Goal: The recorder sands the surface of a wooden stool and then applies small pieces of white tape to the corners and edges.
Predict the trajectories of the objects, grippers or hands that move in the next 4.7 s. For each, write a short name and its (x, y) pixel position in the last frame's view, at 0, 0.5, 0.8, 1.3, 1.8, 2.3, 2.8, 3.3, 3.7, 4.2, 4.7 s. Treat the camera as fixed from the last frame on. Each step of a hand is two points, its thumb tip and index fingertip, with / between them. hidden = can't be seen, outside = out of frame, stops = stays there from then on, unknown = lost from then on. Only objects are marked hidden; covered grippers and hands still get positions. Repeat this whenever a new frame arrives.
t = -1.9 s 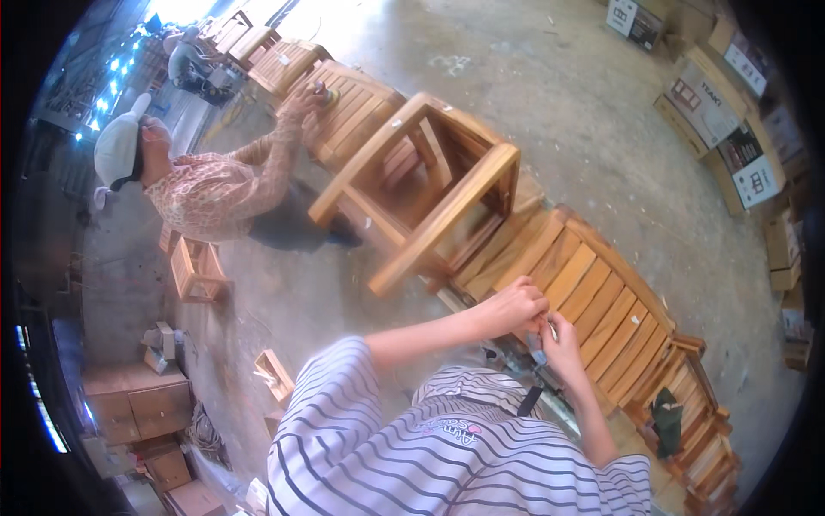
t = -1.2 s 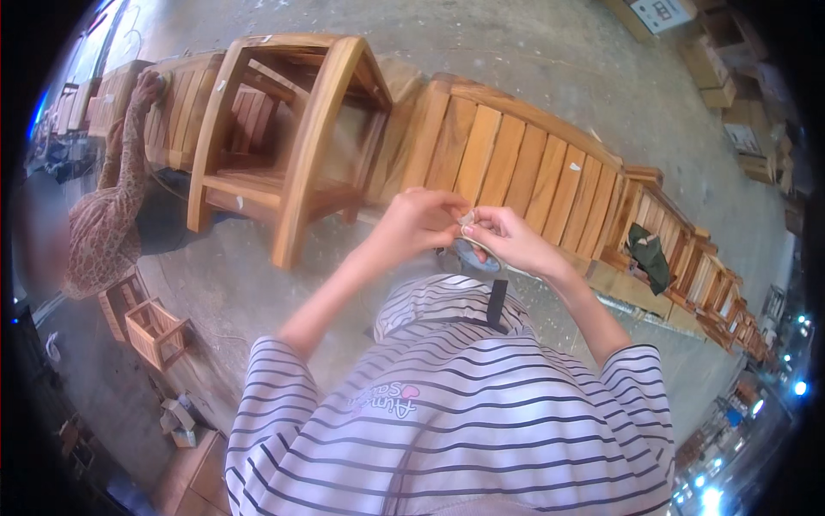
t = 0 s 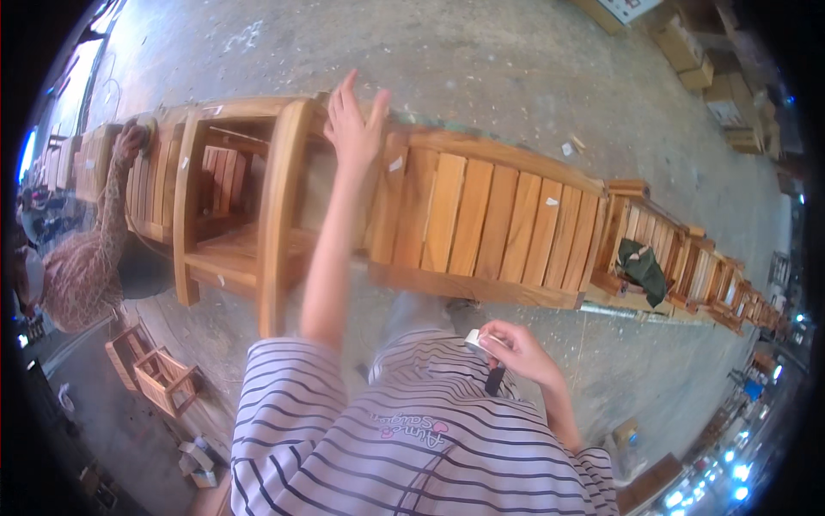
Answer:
roll of white masking tape: (482, 342) (504, 354) (519, 355) (572, 354) (580, 368) (565, 372) (571, 398) (603, 408) (617, 400) (633, 397) (633, 395)
left hand: (395, 97)/(352, 75) (404, 101)/(372, 78) (436, 139)/(425, 105) (570, 356)/(575, 331) (578, 366)/(576, 360) (561, 368)/(563, 360) (571, 383)/(575, 368) (595, 410)/(610, 386) (595, 400)/(611, 397) (609, 405)/(622, 394) (603, 404)/(614, 398)
right hand: (480, 342)/(478, 343) (508, 356)/(505, 347) (523, 360)/(524, 340) (573, 359)/(575, 336) (582, 372)/(587, 353) (564, 368)/(563, 363) (571, 412)/(582, 382) (594, 424)/(620, 382) (603, 417)/(640, 374) (619, 417)/(658, 374) (613, 412)/(657, 386)

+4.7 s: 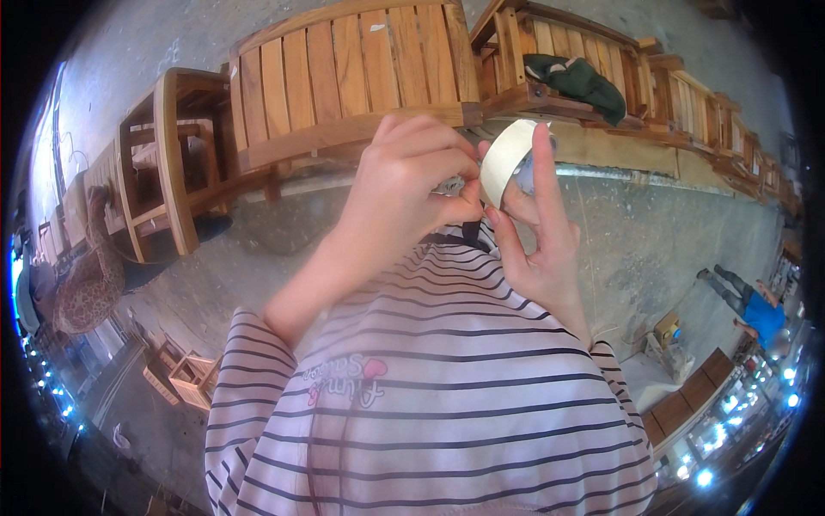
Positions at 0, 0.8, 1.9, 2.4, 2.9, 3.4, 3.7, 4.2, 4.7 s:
roll of white masking tape: (513, 164) (473, 169) (450, 222) (448, 234) (450, 232) (462, 233) (464, 233) (464, 232) (458, 219)
left hand: (460, 194)/(465, 172) (438, 205)/(433, 191) (436, 219)/(439, 198) (433, 233)/(439, 210) (438, 236)/(436, 208) (443, 234)/(448, 223) (441, 237)/(446, 227) (438, 229)/(449, 211) (424, 216)/(422, 191)
right hand: (501, 212)/(543, 125) (470, 216)/(483, 126) (468, 203)/(451, 150) (456, 208)/(430, 172) (458, 210)/(430, 168) (461, 215)/(427, 176) (460, 211)/(428, 175) (454, 210)/(433, 163) (468, 207)/(450, 155)

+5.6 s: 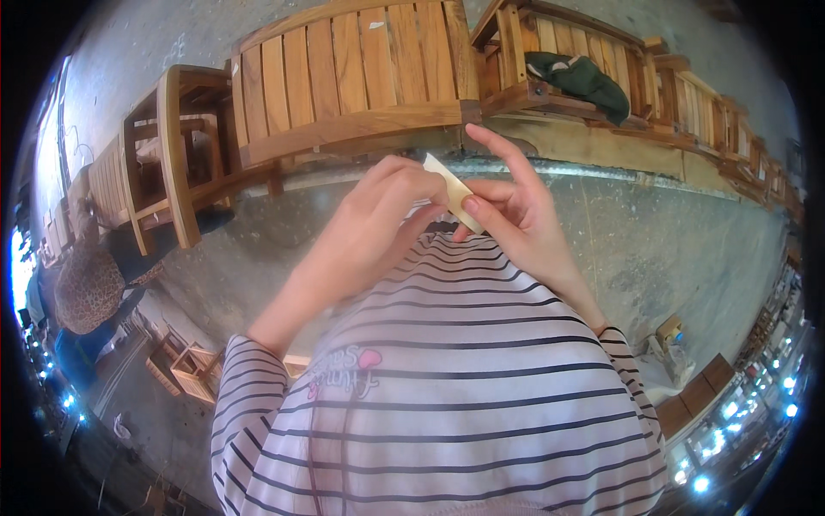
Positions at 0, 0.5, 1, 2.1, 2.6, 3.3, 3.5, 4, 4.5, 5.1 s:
roll of white masking tape: (451, 195) (455, 189) (462, 194) (467, 202) (468, 217) (464, 210) (458, 211) (433, 222) (412, 201) (346, 167)
strip of white tape: hidden hidden hidden hidden hidden (437, 206) (418, 194) (386, 190) (273, 182) (329, 207)
left hand: (432, 212)/(438, 192) (417, 189)/(390, 178) (454, 227)/(414, 179) (438, 209)/(428, 187) (434, 209)/(426, 208) (445, 221)/(414, 186) (429, 207)/(392, 182) (374, 195)/(336, 175) (271, 212)/(227, 204) (333, 256)/(288, 219)
right hand: (465, 203)/(467, 134) (475, 219)/(477, 144) (484, 226)/(488, 150) (485, 236)/(489, 163) (487, 245)/(485, 171) (484, 239)/(479, 174) (482, 243)/(475, 179) (456, 256)/(442, 185) (413, 235)/(391, 186) (331, 207)/(332, 202)

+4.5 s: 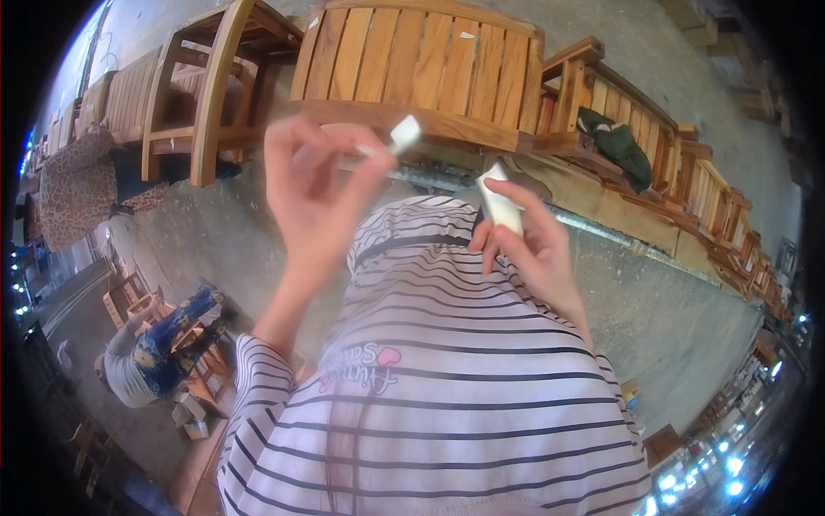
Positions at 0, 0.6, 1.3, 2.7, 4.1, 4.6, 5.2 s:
roll of white masking tape: (499, 204) (464, 151) (465, 174) (524, 205) (632, 254) (614, 126) (657, 135)
dark green cloth: (617, 146) (617, 146) (617, 146) (617, 146) (617, 146) (593, 132) (635, 138)
strip of white tape: (404, 134) (429, 183) (425, 189) (499, 210) (607, 207) (589, 160) (565, 112)
left hand: (385, 164)/(338, 136) (412, 232)/(378, 180) (404, 185)/(395, 176) (447, 34)/(432, 2) (605, 213)/(600, 211) (609, 238)/(607, 241) (567, 112)/(561, 113)
right hand: (491, 234)/(482, 185) (433, 183)/(431, 179) (427, 195)/(435, 196) (492, 217)/(493, 221) (621, 250)/(619, 242) (595, 139)/(597, 119) (637, 121)/(639, 124)

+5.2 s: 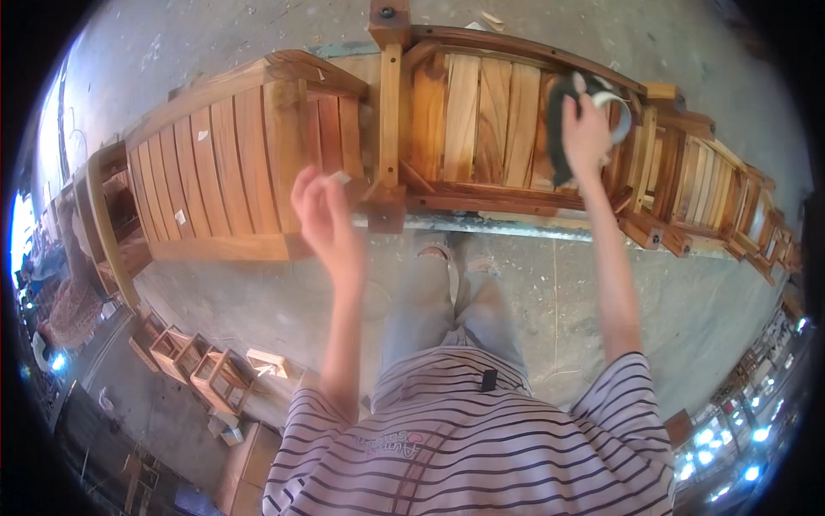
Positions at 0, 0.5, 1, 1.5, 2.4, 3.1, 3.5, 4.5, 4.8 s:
roll of white masking tape: (608, 117) (532, 70) (572, 173) (682, 162) (727, 239) (692, 251) (683, 265) (674, 222) (662, 196)
dark green cloth: (570, 126) (485, 108) (558, 179) (575, 160) stops
strip of white tape: (338, 178) (376, 153) (534, 75) (653, 167) (707, 293) hidden hidden hidden hidden
small piece of white tape: hidden hidden hidden hidden hidden hidden hidden (658, 249) (641, 229)
left hand: (332, 183)/(339, 178) (367, 158)/(366, 157) (533, 76)/(527, 72) (650, 177)/(642, 154) (694, 307)/(701, 297) (474, 325)/(470, 320) (674, 305)/(686, 267) (649, 264)/(662, 236) (626, 224)/(642, 215)
right hand: (567, 98)/(575, 101) (495, 85)/(485, 65) (531, 203)/(527, 182) (654, 181)/(657, 173) (700, 282)/(717, 258) (668, 296)/(719, 221) (649, 309)/(690, 236) (657, 251)/(666, 241) (638, 223)/(645, 210)

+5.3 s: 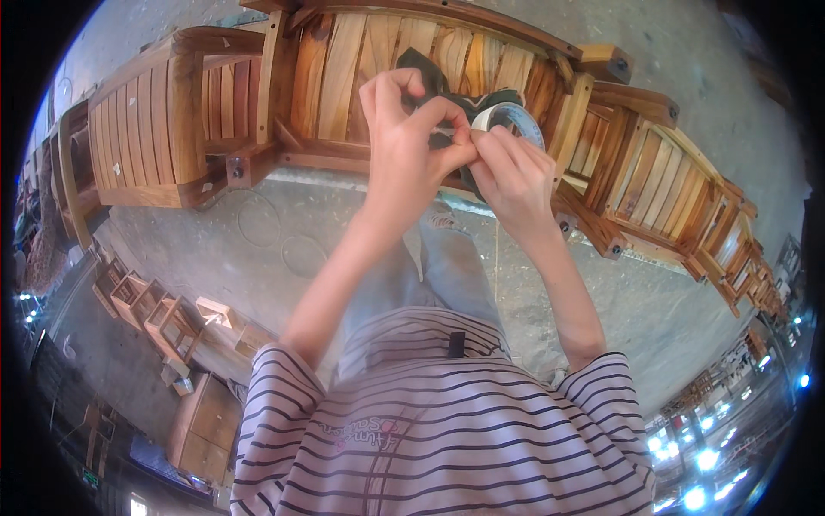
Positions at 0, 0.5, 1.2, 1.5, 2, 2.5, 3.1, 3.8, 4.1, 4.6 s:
roll of white masking tape: (508, 134) (519, 148) (563, 179) (572, 188) (589, 192) (593, 189) (584, 180) (613, 236) (607, 254) (595, 245)
dark green cloth: (454, 110) (454, 110) (454, 110) (454, 110) (454, 110) (454, 110) (454, 110) (454, 110) (454, 110) (467, 130)
small piece of white tape: (451, 158) (432, 128) (421, 18) (419, 18) (417, 18) hidden hidden hidden hidden (422, 17)
left hand: (463, 144)/(457, 128) (433, 100)/(425, 97) (416, 14)/(397, 14) (414, 18)/(389, 19) (409, 13)/(390, 18) (406, 22)/(407, 15) (404, 29)/(414, 18) (389, 24)/(426, 11) (380, 18)/(421, 7) (496, 177)/(487, 110)
right hand: (469, 155)/(479, 148) (484, 162)/(491, 159) (561, 176)/(564, 174) (575, 185)/(576, 183) (597, 189)/(597, 185) (594, 194)/(592, 191) (583, 188)/(583, 185) (624, 242)/(622, 240) (619, 262)/(617, 258) (611, 259)/(613, 251)

